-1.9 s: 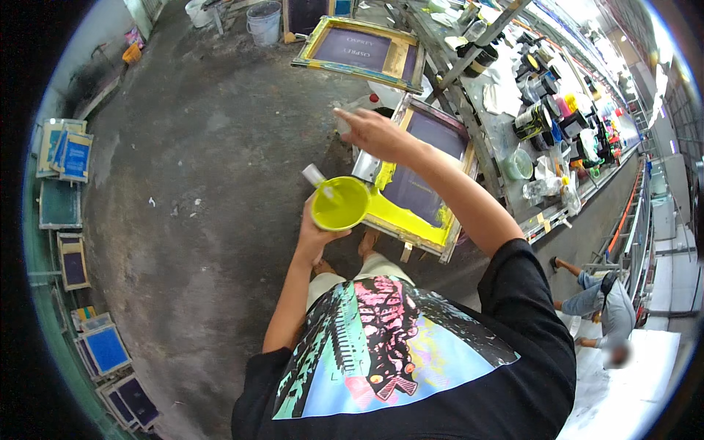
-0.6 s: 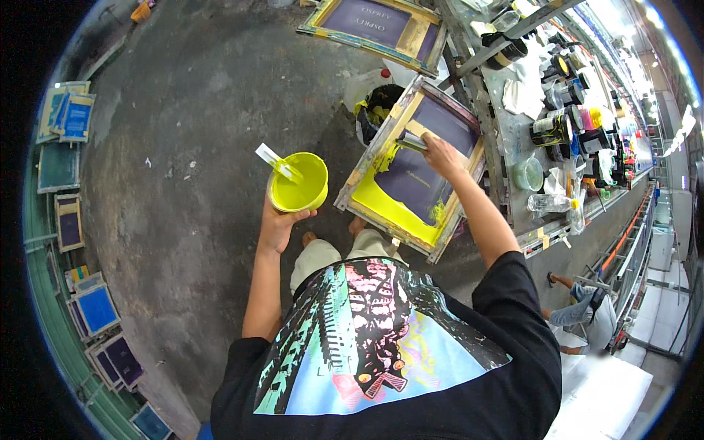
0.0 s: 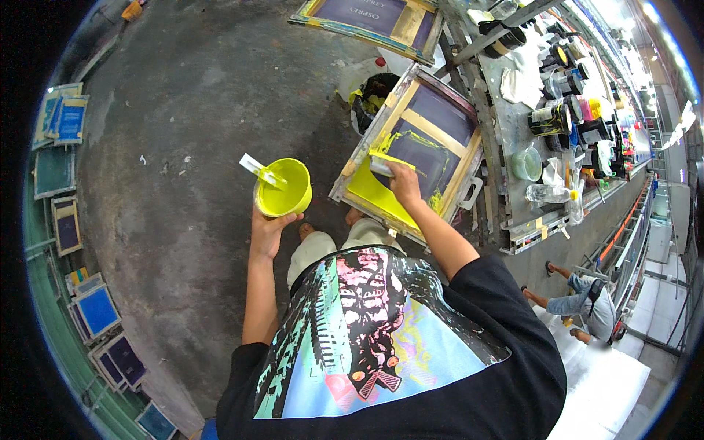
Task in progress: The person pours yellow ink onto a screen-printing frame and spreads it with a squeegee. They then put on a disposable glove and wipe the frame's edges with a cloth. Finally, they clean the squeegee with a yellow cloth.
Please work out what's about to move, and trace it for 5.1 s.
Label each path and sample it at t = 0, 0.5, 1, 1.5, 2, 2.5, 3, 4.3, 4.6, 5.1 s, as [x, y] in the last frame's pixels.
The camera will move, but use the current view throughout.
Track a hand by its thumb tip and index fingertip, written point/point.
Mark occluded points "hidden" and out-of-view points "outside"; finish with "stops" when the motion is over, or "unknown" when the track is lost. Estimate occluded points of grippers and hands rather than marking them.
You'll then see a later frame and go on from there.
cup of yellow ink with white stirrer: [307, 177] [322, 178] [344, 187] [341, 192] [380, 187] [441, 171] [442, 148] [413, 147] [413, 143] [425, 159]
metal-handled squeegee: [388, 166] [391, 186] [409, 190] [390, 189] [431, 178] [504, 179] [503, 179] [469, 175] [484, 172] [484, 172]
right hand: [394, 176]/[388, 163] [401, 191]/[391, 187] [419, 198]/[416, 185] [395, 192]/[393, 182] [443, 177]/[441, 167] [498, 208]/[520, 202] [488, 202]/[511, 196] [481, 206]/[480, 187] [484, 197]/[491, 194] [490, 195]/[504, 183]

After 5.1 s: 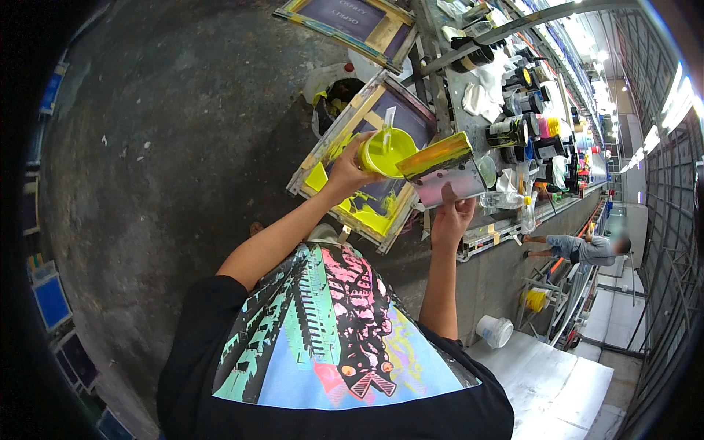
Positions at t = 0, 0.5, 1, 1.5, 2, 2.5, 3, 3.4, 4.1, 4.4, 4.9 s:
cup of yellow ink with white stirrer: [387, 153] [376, 147] [391, 135] [410, 109] [384, 133] [408, 138] [404, 152] [360, 137] [335, 136] [338, 135] [327, 146]
metal-handled squeegee: [442, 170] [443, 171] [434, 172] [431, 174] [440, 175] [431, 183] [439, 175] [429, 172] [401, 196] [394, 206] [361, 184]
left hand: [388, 180]/[376, 134] [378, 171]/[363, 128] [391, 161]/[379, 117] [407, 140]/[395, 89] [386, 159]/[371, 115] [410, 157]/[405, 118] [402, 172]/[396, 133] [362, 176]/[345, 120] [334, 168]/[321, 126] [337, 167]/[324, 128] [326, 177]/[314, 136]
right hand: [448, 190]/[461, 179] [444, 188]/[458, 177] [434, 191]/[447, 179] [431, 191]/[442, 181] [442, 186]/[433, 183] [443, 183]/[431, 188] [448, 181]/[441, 183] [435, 177]/[437, 178] [394, 202]/[407, 198] [387, 210]/[400, 210] [355, 194]/[366, 188]

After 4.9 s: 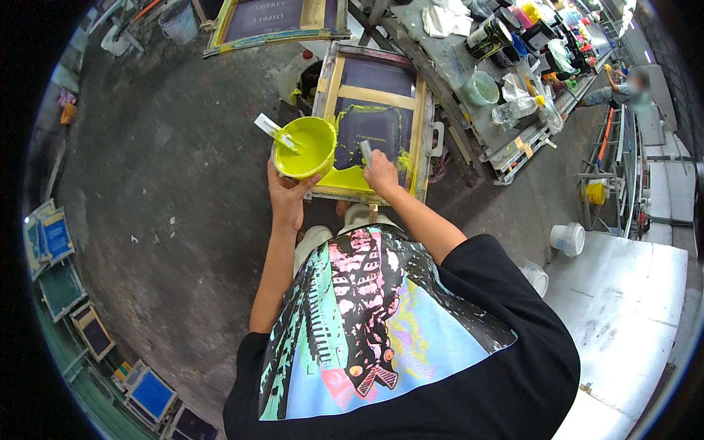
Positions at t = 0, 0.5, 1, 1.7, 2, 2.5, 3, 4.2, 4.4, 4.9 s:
cup of yellow ink with white stirrer: [304, 148] [285, 146] [284, 148] [280, 154] [276, 161] [276, 170] [298, 164] [319, 177] [345, 167] [380, 129]
metal-handled squeegee: [367, 157] [360, 195] [356, 149] [347, 156] [342, 143] [336, 167] [372, 170] [371, 161] [385, 137] [441, 113]
left hand: [318, 176]/[289, 146] [300, 174]/[271, 146] [302, 176]/[270, 149] [297, 183]/[262, 154] [292, 189]/[258, 159] [294, 196]/[261, 169] [311, 189]/[283, 160] [324, 195]/[301, 168] [347, 185]/[331, 155] [384, 154]/[368, 114]
right hand: [367, 169]/[374, 158] [367, 211]/[354, 191] [370, 156]/[362, 146] [355, 160]/[346, 155] [350, 150]/[341, 142] [345, 170]/[333, 171] [382, 169]/[371, 170] [377, 150]/[371, 148] [396, 127]/[392, 120] [451, 138]/[472, 120]

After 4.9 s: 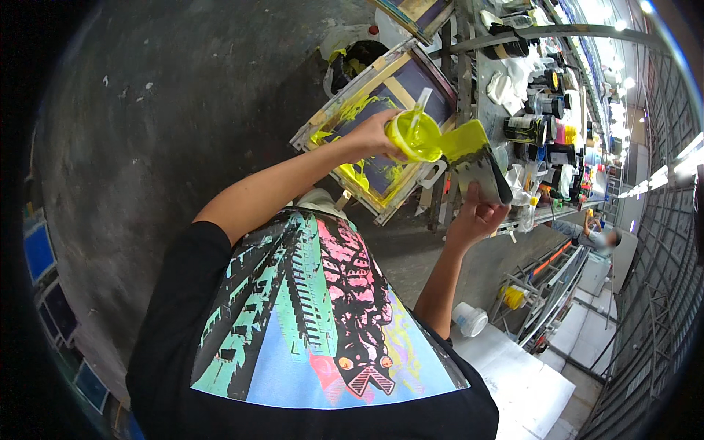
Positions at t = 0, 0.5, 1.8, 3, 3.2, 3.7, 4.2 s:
cup of yellow ink with white stirrer: [415, 136] [432, 115] [399, 91] [420, 91] [430, 83] [429, 72] [395, 101]
metal-handled squeegee: [475, 162] [474, 158] [478, 145] [455, 142] [451, 144] [451, 144] [445, 151]
left hand: [405, 159]/[412, 117] [436, 141]/[431, 97] [396, 124]/[387, 68] [417, 121]/[412, 70] [423, 115]/[421, 62] [425, 106]/[414, 51] [395, 128]/[382, 81]
right hand: [470, 185]/[494, 184] [462, 174]/[486, 171] [473, 165]/[486, 159] [454, 163]/[468, 151] [449, 163]/[463, 153] [456, 159]/[463, 154] [443, 161]/[436, 156]

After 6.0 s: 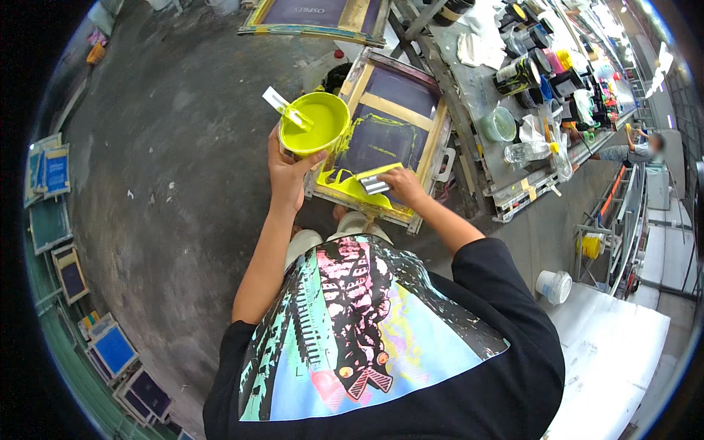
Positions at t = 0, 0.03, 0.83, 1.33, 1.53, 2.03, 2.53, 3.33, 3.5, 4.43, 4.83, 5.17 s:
cup of yellow ink with white stirrer: [313, 124] [316, 124] [312, 130] [310, 133] [312, 135] [316, 136] [324, 136] [313, 135] [302, 137] [340, 146] [338, 169] [327, 169]
metal-handled squeegee: [380, 179] [381, 183] [366, 183] [358, 171] [361, 171] [379, 178] [389, 190] [360, 170] [352, 163] [391, 186] [379, 191] [375, 184]
left hand: [326, 155]/[293, 121] [328, 154]/[295, 120] [322, 160]/[292, 126] [320, 164]/[291, 129] [323, 165]/[294, 131] [325, 166]/[296, 131] [332, 168]/[304, 132] [320, 167]/[293, 132] [314, 167]/[285, 135] [342, 178]/[324, 135] [340, 194]/[323, 156] [331, 195]/[315, 161]
right hand: [388, 185]/[378, 178] [390, 190]/[380, 181] [381, 194]/[371, 181] [366, 175]/[355, 175] [367, 175]/[357, 177] [383, 182]/[376, 186] [403, 198]/[394, 188] [371, 176]/[364, 167] [360, 168]/[351, 161] [399, 194]/[389, 190] [389, 198]/[385, 186] [375, 188]/[378, 178]

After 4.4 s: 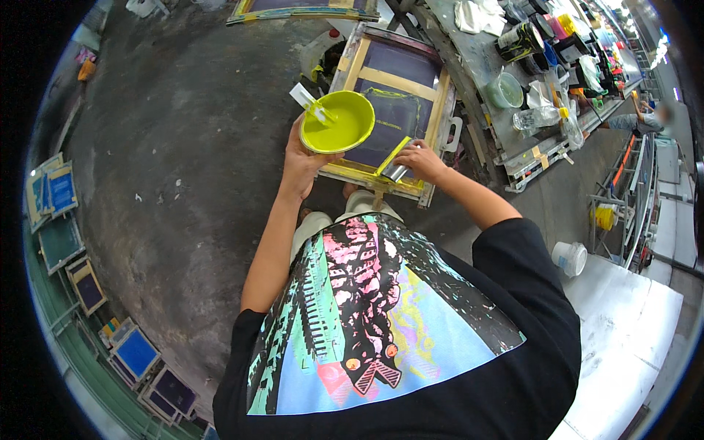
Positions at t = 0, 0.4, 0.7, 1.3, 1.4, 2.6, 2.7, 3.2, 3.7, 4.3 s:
cup of yellow ink with white stirrer: [337, 122] [339, 146] [328, 148] [331, 161] [345, 157] [392, 83] [385, 82] [369, 76] [364, 84] [366, 88]
metal-handled squeegee: [397, 159] [385, 166] [380, 159] [388, 146] [397, 131] [457, 111] [453, 110] [455, 103] [480, 94] [468, 93]
left hand: [342, 154]/[320, 113] [343, 171]/[323, 135] [334, 173]/[315, 141] [335, 184]/[317, 150] [346, 179]/[331, 145] [409, 103]/[380, 65] [402, 103]/[370, 64] [383, 104]/[347, 62] [379, 116]/[339, 75] [384, 119]/[340, 75]
right hand: [406, 167]/[395, 164] [396, 171]/[391, 160] [381, 163]/[383, 152] [394, 139]/[393, 139] [406, 127]/[405, 125] [464, 127]/[468, 108] [464, 126]/[467, 108] [472, 128]/[471, 108] [484, 117]/[496, 105] [479, 114]/[490, 98]

